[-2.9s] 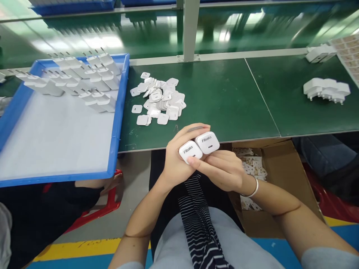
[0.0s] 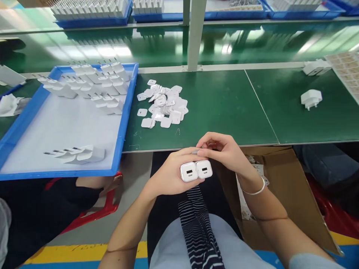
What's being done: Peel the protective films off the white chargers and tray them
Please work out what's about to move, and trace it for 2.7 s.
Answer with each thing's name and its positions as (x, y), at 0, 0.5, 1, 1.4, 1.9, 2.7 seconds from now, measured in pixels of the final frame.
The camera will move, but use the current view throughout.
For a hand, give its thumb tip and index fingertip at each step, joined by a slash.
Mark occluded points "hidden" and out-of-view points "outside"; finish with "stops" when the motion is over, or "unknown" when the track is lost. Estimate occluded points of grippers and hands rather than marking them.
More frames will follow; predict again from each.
pair of white chargers: (196, 170) (192, 163) (193, 161) (193, 160) (196, 163) (197, 162)
small white charger faceplate: hidden (200, 144) (214, 148) (214, 142) (205, 157) (204, 156)
left hand: (205, 180)/(212, 164) (204, 174)/(205, 153) (201, 161)/(201, 150) (202, 162)/(202, 146) (202, 161)/(206, 147) (202, 161)/(206, 149)
right hand: (197, 153)/(198, 150) (204, 141)/(200, 143) (215, 148)/(216, 133) (218, 144)/(221, 144) (210, 156)/(214, 162) (207, 155)/(212, 163)

